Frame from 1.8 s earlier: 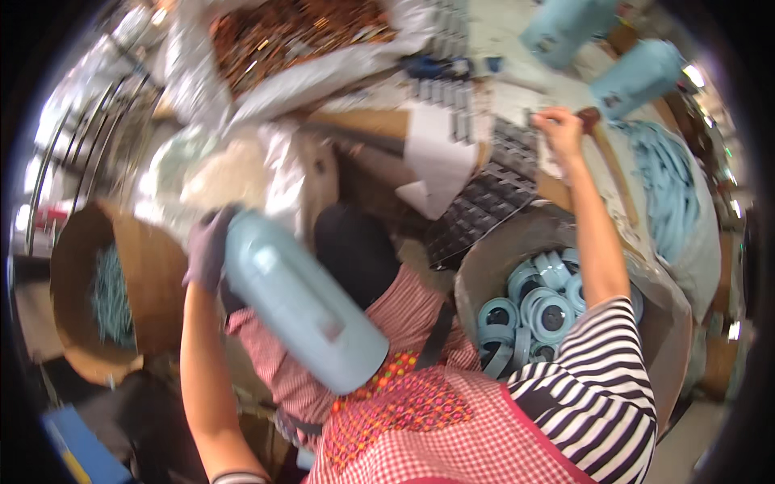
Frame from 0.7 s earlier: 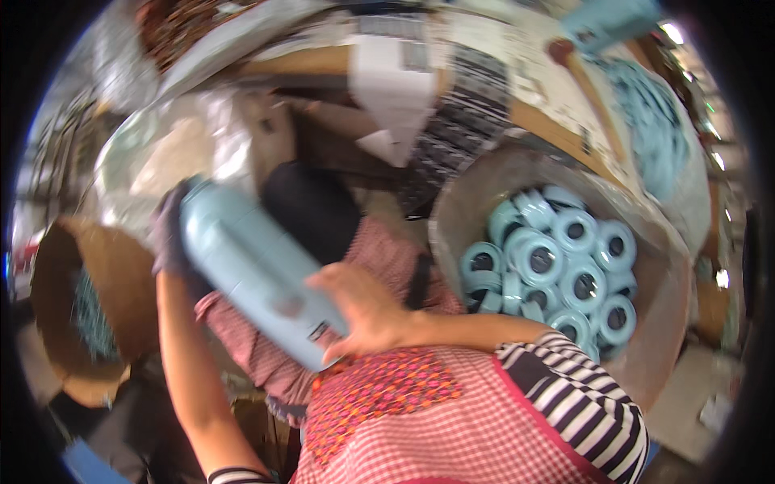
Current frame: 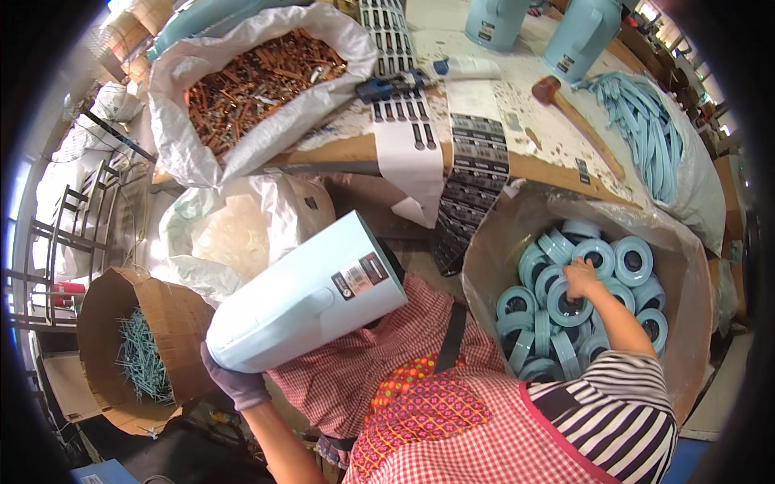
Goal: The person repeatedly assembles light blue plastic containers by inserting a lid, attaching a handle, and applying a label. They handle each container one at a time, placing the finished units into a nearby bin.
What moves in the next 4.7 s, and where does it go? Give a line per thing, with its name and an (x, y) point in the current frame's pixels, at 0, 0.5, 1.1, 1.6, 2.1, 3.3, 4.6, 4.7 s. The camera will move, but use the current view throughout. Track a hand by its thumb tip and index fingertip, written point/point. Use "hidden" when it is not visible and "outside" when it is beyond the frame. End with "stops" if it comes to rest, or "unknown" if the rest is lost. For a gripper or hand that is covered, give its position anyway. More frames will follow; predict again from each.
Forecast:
light blue thermos shell: (309, 296) (305, 316) (316, 284) (328, 318) (353, 344) (287, 367) (270, 328) (265, 325)
light blue round base cap: (569, 300) (391, 257) (400, 207) hidden hidden hidden hidden hidden
light blue carrying handle: hidden hidden hidden hidden hidden (174, 234) (50, 347) (48, 351)
barcode sticker: (360, 276) (349, 296) hidden hidden hidden hidden hidden hidden
left hand: (201, 346)/(215, 321) (222, 375)/(236, 349) (192, 399)/(165, 388) (251, 418)/(213, 415) (321, 418)/(279, 426) (227, 357)/(232, 346) (183, 214)/(184, 188) (176, 228)/(177, 203)
right hand: (570, 295)/(567, 275) (405, 311)/(399, 254) (412, 235)/(395, 219) (653, 164)/(654, 165) (658, 181)/(658, 170) (273, 304)/(298, 317) (280, 261)/(279, 260) (291, 269)/(291, 263)

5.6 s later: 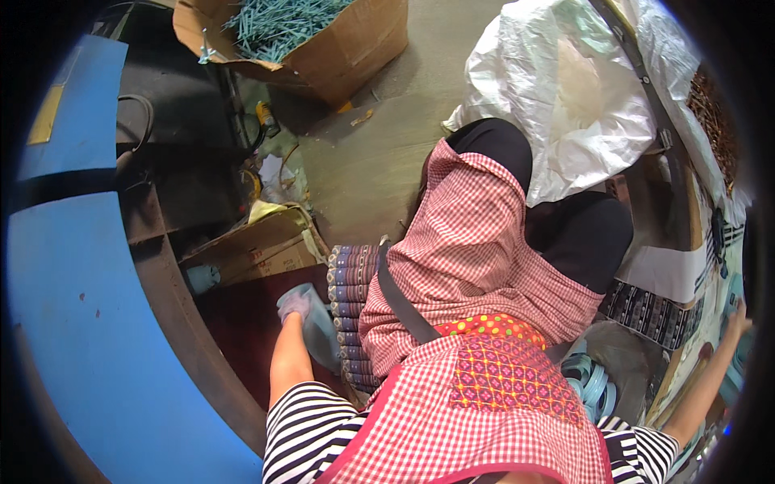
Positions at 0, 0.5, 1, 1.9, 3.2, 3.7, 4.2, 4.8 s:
light blue thermos shell: (315, 324) (349, 238) (458, 210) (739, 297) (573, 280) (590, 253) (579, 252) (575, 302)
copper trim strip: hidden hidden hidden hidden (684, 126) (640, 203) (558, 297) hidden
left hand: (301, 297)/(294, 293) (330, 322)/(322, 323) (245, 110)/(283, 87) unknown
right hand: (746, 285)/(747, 275) (424, 219)/(408, 179) (561, 216)/(550, 180) (705, 198)/(710, 183) (683, 128)/(687, 128) (651, 216)/(653, 212) (565, 314)/(571, 307) (711, 141)/(711, 143)

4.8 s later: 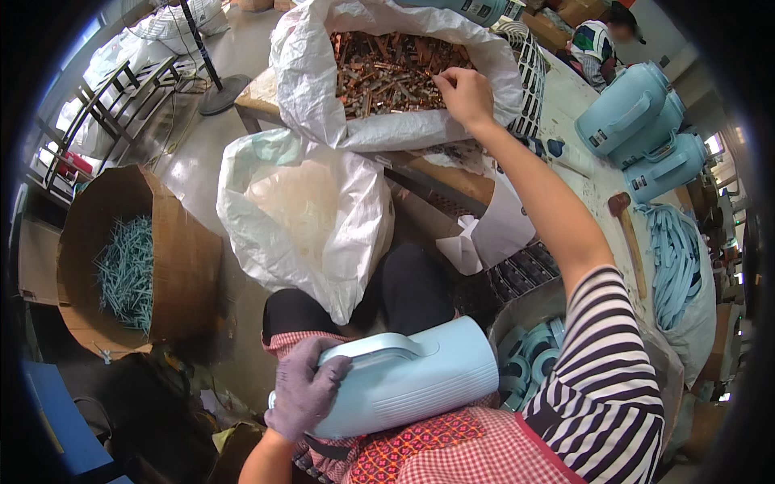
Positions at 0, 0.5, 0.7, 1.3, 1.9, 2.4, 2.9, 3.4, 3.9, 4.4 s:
light blue thermos shell: (394, 381) (386, 370) (383, 375) (379, 380) (511, 308) (526, 279) (517, 283) (359, 326) (357, 331) (359, 324)
wooden-handled mallet: (630, 236) (630, 236) (630, 236) (630, 236) (630, 236) (585, 215) (575, 183) (621, 229) stops
narrow black brand sticker: hidden hidden hidden hidden (510, 197) (510, 197) (510, 197) (508, 199) (504, 209) (351, 318)
copper trim strip: (438, 77) (351, 258) (357, 320) (345, 334) (520, 248) (539, 222) (532, 222) hidden hidden hidden
left hand: (344, 364)/(337, 353) (338, 334)/(334, 312) (339, 324)/(343, 318) (332, 324)/(337, 317) (429, 263)/(427, 244) (457, 198)/(445, 211) (435, 194)/(424, 200) (294, 243)/(292, 244) (290, 255)/(278, 246) (321, 297)/(306, 269)
right hand: (430, 84)/(435, 83) (366, 247)/(363, 242) (362, 330)/(358, 318) (364, 337)/(364, 329) (537, 253)/(532, 248) (574, 236)/(568, 205) (569, 204)/(563, 180) (507, 194)/(509, 180) (496, 223)/(502, 222) (364, 313)/(364, 312)

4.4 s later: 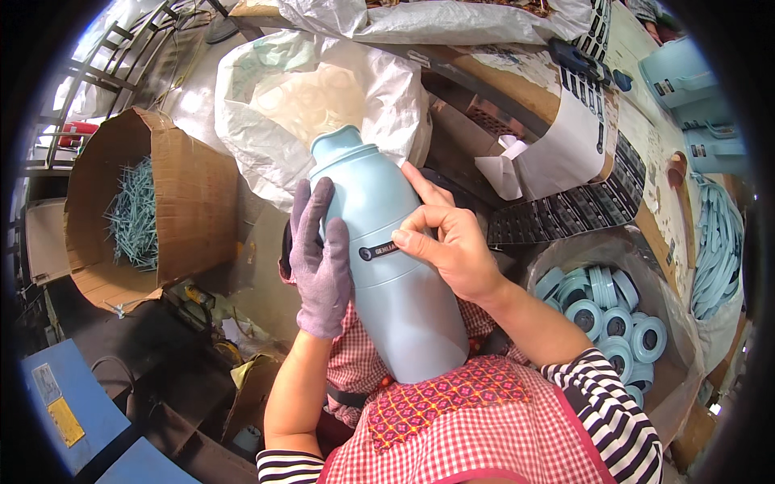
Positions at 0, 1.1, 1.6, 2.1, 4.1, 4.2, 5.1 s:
light blue thermos shell: (390, 257) (411, 276) (373, 264) (388, 256) (342, 228) (350, 222) (404, 286)
light blue round base cap: hidden hidden hidden hidden (546, 293) (546, 297) (535, 239)
barcode sticker: hidden hidden (618, 138) (590, 173) (413, 260) (424, 247) hidden
narrow black brand sticker: (380, 249) (367, 302) hidden hidden hidden hidden hidden
left hand: (343, 221)/(325, 185) (317, 165)/(309, 158) (306, 138)/(315, 146) (337, 136)/(337, 145) (186, 221)/(214, 199) (190, 224)/(218, 201) (246, 285)/(236, 256)
right hand: (397, 244)/(398, 242) (482, 226)/(485, 175) (609, 136)/(615, 128) (577, 195)/(584, 191) (549, 281)/(550, 273) (550, 290)/(552, 280) (550, 214)/(529, 212)

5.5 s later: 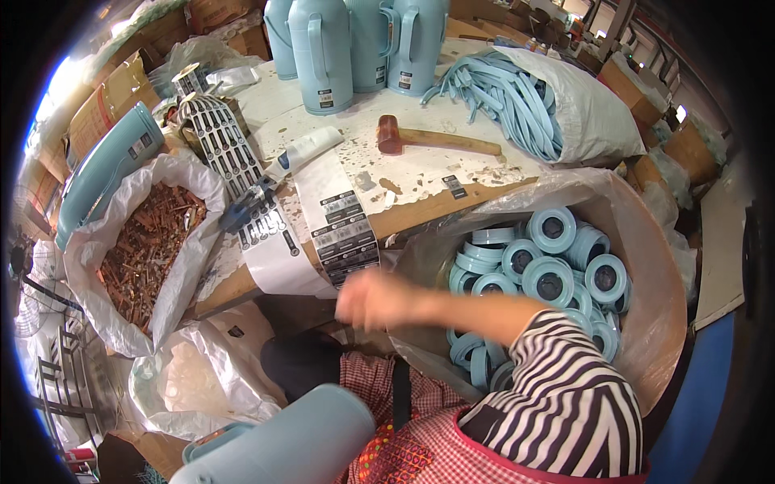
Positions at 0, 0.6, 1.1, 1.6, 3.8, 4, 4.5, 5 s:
light blue thermos shell: (285, 445) (241, 477) (251, 476) (289, 459) (340, 92) (323, 85) (281, 71) (281, 71)
light blue carrying handle: hidden (383, 134) (147, 408) (178, 402) hidden hidden hidden hidden
left hand: outside (225, 481)/(176, 440) outside/(229, 483) (247, 466)/(257, 456) outside outside outside unknown
right hand: (360, 304)/(361, 306) (394, 142)/(388, 142) (207, 429)/(223, 430) (210, 381)/(235, 402) (276, 115)/(275, 115) (264, 373)/(252, 365) (266, 468)/(250, 475) (232, 377)/(226, 370)

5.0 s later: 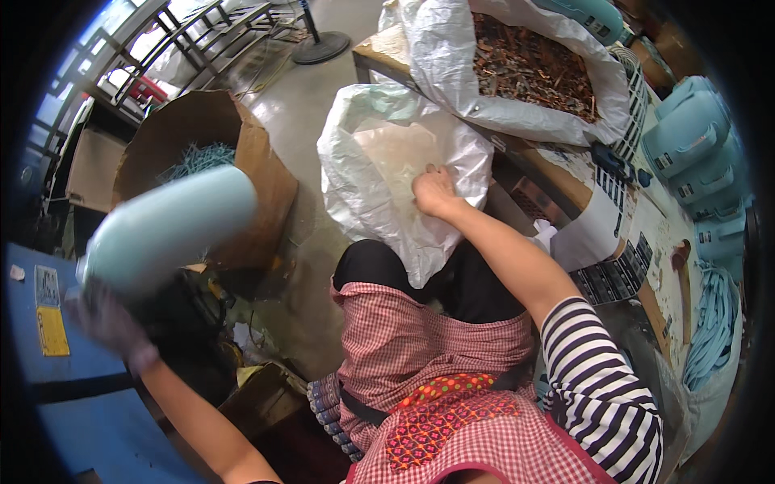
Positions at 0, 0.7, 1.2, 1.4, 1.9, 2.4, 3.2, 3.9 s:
light blue thermos shell: (170, 230) (440, 364) (492, 340) (518, 358) (438, 350) (440, 302) (441, 311) (461, 340)
copper trim strip: hidden hidden hidden hidden (529, 73) (460, 319) (417, 363) hidden
translucent white gasket ring: (426, 172) (473, 319) (504, 330) hidden hidden hidden hidden hidden
left hand: (111, 281)/(106, 272) (443, 391)/(463, 333) (508, 401)/(493, 364) (505, 411)/(489, 369) (401, 352)/(381, 315) (425, 360)/(427, 345) (426, 381)/(410, 349) (416, 304)/(419, 284)
right hand: (414, 197)/(414, 186) (521, 332)/(524, 320) (535, 390)/(543, 372) (583, 373)/(576, 381) (531, 71)/(537, 71) (443, 338)/(439, 331) (438, 389)/(430, 361) (511, 76)/(514, 74)

